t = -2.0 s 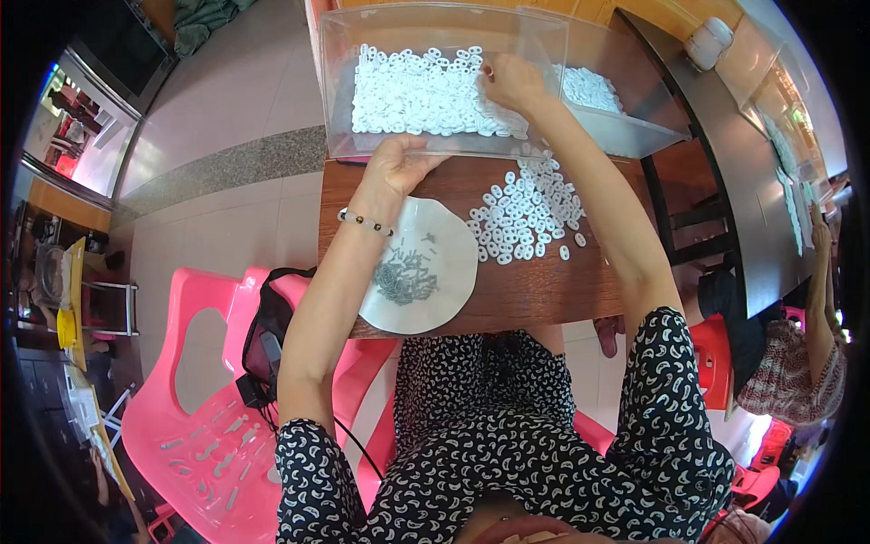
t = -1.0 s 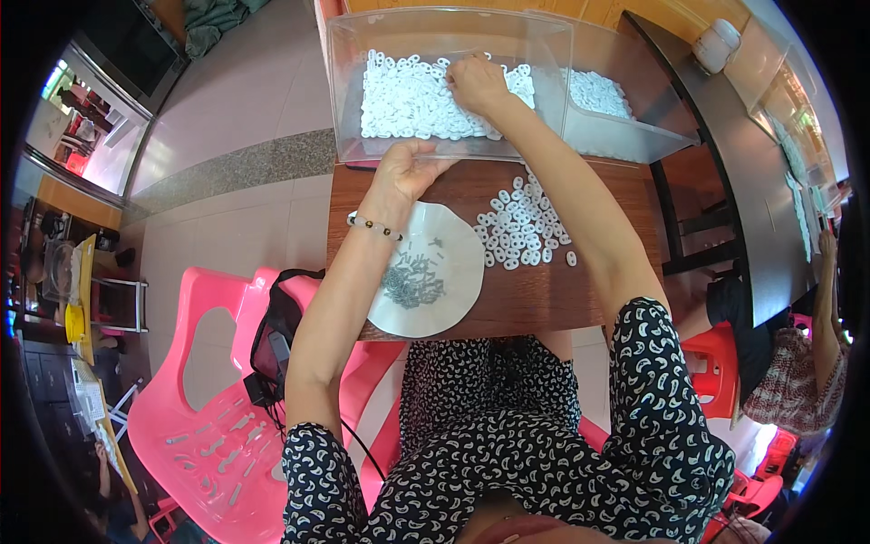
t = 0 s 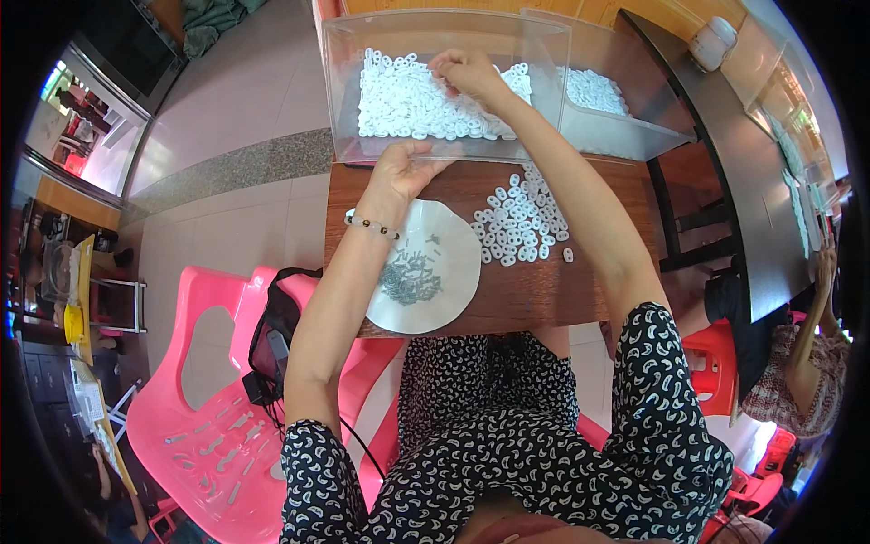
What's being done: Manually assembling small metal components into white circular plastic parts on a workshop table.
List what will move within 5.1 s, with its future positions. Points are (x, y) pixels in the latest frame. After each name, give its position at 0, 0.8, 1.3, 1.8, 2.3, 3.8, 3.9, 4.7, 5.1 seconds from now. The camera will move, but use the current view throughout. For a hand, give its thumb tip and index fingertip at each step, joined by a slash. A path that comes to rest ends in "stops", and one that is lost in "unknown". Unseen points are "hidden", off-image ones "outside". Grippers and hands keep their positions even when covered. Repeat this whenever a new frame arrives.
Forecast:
right hand: (439, 65)/(432, 69) (477, 78)/(480, 76) (420, 106)/(407, 106) (459, 86)/(465, 79) (455, 68)/(450, 67) (481, 41)/(479, 50) (485, 40)/(483, 49) (424, 77)/(431, 73) (434, 108)/(433, 102)

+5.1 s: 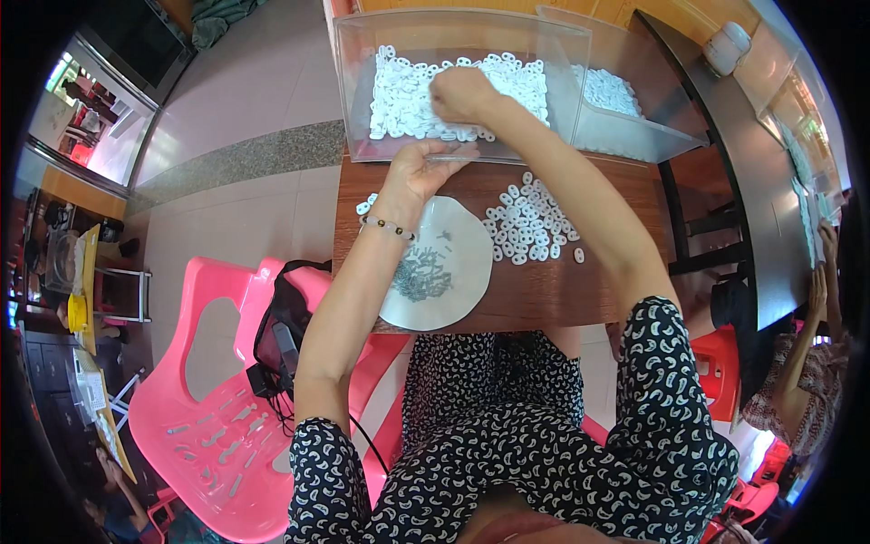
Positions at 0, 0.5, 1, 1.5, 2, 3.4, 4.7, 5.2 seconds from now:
handful of white oval plastic parts: hidden hidden hidden (430, 82) (448, 75) hidden hidden hidden
right hand: (442, 103)/(442, 96) (439, 88)/(432, 87) (409, 105)/(407, 103) (416, 68)/(413, 80) (436, 52)/(424, 60) (425, 82)/(419, 78) (409, 67)/(402, 65) (396, 85)/(392, 71)

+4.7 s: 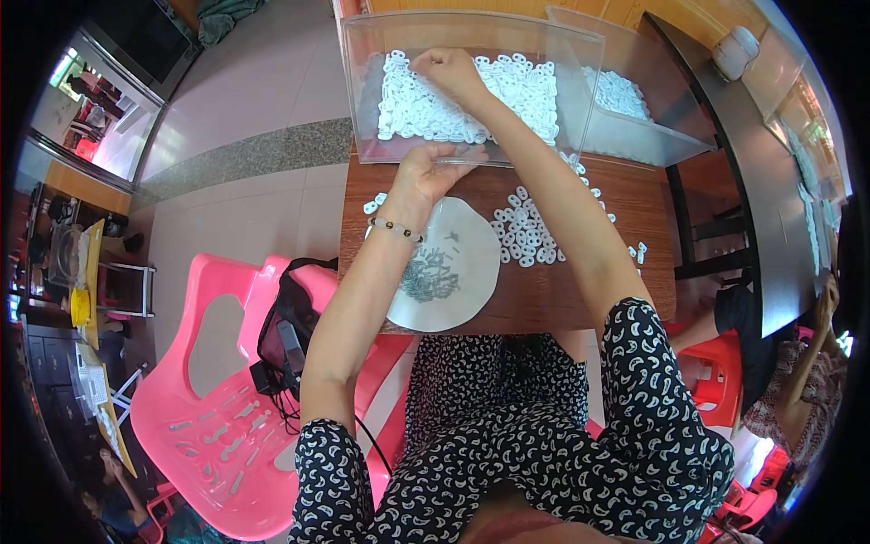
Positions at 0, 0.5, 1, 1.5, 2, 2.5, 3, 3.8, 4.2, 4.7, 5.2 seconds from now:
handful of white oval plastic parts: hidden hidden hidden (441, 64) hidden hidden hidden hidden hidden hidden (551, 267)
right hand: (417, 68)/(410, 65) (404, 85)/(400, 72) (416, 83)/(431, 77) (435, 40)/(427, 49) (412, 59)/(408, 59) (405, 76)/(395, 61) (394, 80)/(394, 67) (399, 85)/(396, 76) (423, 65)/(432, 70) (552, 257)/(553, 250) (552, 272)/(544, 253)

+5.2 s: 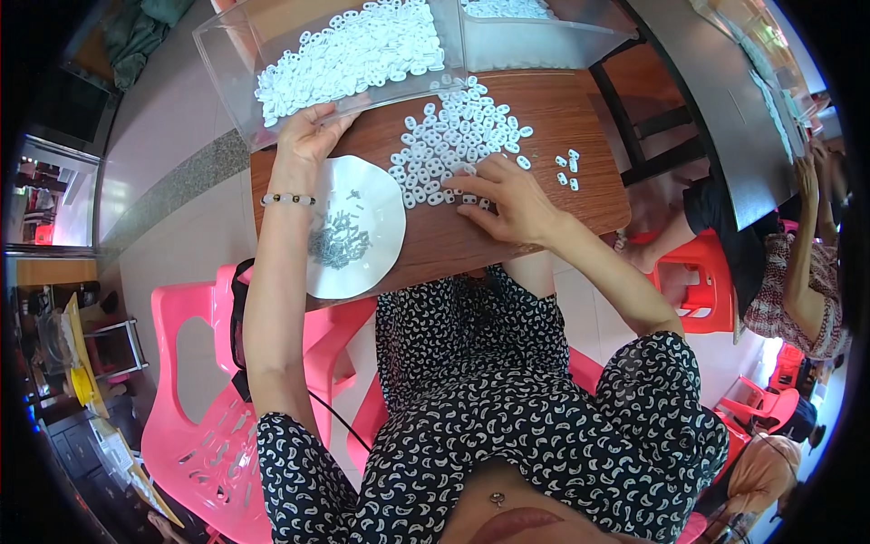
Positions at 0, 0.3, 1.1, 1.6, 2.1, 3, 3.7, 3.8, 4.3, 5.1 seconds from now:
right hand: (473, 203)/(457, 184) (486, 172)/(462, 160) (494, 173)/(481, 162) (340, 57)/(345, 55) (291, 61)/(273, 62) (295, 63)/(279, 71) (300, 64)/(279, 74) (300, 64)/(279, 74) (302, 65)/(290, 71) (329, 26)/(328, 26)

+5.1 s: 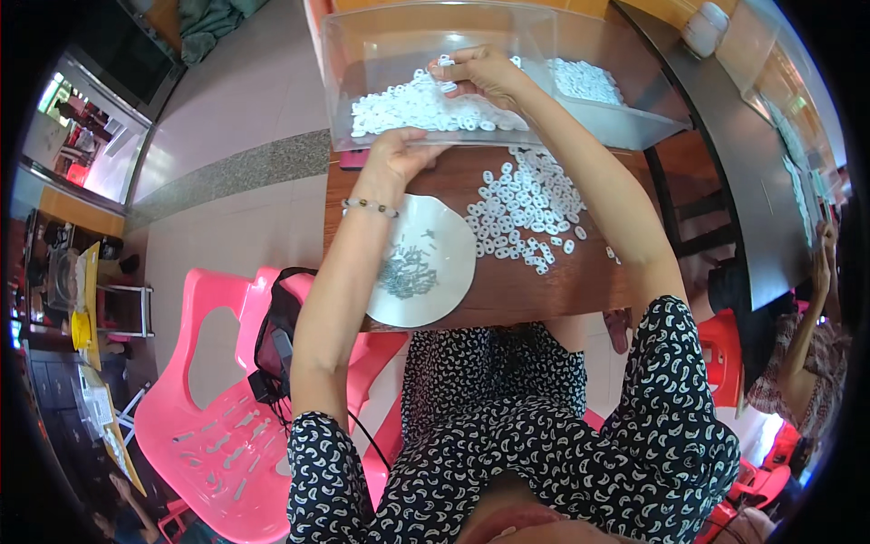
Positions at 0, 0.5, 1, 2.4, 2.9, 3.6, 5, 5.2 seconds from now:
handful of white oval plastic parts: (446, 75) (564, 204) (549, 243) hidden hidden hidden hidden hidden
left hand: (423, 131)/(437, 129) (410, 109)/(430, 114) (407, 85)/(428, 99) (416, 130)/(431, 128) (425, 135)/(437, 135) (429, 135)/(442, 130) stops
right hand: (436, 69)/(432, 67) (553, 212)/(549, 208) (553, 245)/(550, 238) (424, 72)/(424, 68) (399, 109)/(398, 102) (397, 102)/(381, 91) (393, 102)/(379, 100) (395, 95)/(387, 95)

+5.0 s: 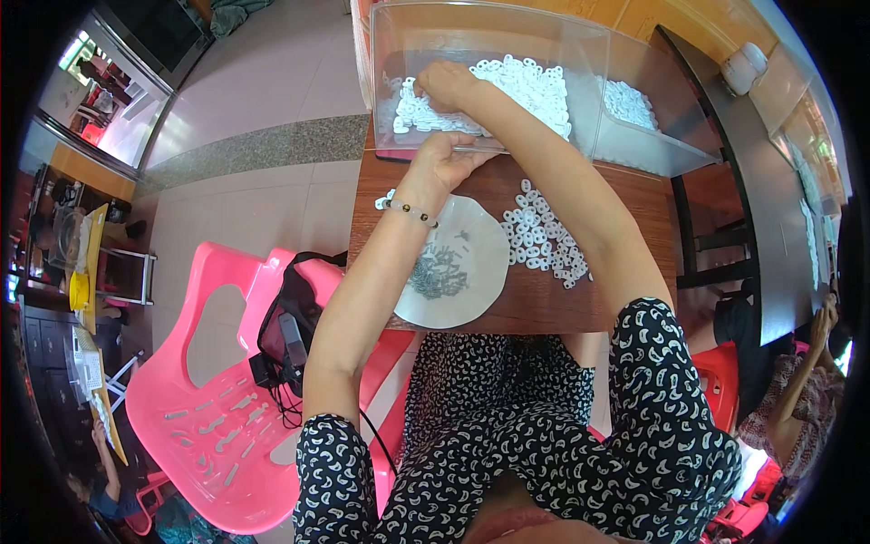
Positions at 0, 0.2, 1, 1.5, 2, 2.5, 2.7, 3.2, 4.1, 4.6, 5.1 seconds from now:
clear plastic bin of white parts: (487, 82) (492, 80) (486, 80) (486, 75) (491, 71) (492, 70) (491, 68) (490, 69) (529, 109) stops
handful of white oval plastic parts: hidden hidden (474, 81) (515, 96) (577, 256) (567, 262) (564, 265) (564, 265) (564, 265) hidden hidden
small white oval plastic part: hidden hidden hidden hidden hidden hidden hidden (596, 272) (596, 272) (588, 286) (577, 301)
left hand: (472, 137)/(484, 133) (476, 135)/(489, 135) (467, 134)/(477, 135) (462, 123)/(476, 125) (464, 82)/(476, 92) (463, 66)/(465, 90) (462, 63)/(458, 94) (455, 58)/(455, 93) (597, 239)/(610, 244) (576, 334)/(585, 339) (552, 320)/(560, 323)
right hand: (436, 97)/(422, 93) (438, 91)/(430, 90) (458, 72)/(454, 69) (505, 83)/(495, 80) (581, 260)/(578, 251) (587, 259)/(578, 248) (584, 260)/(576, 252) (605, 262)/(597, 266) (597, 288)/(597, 279) (574, 276)/(575, 271) (586, 306)/(582, 300)

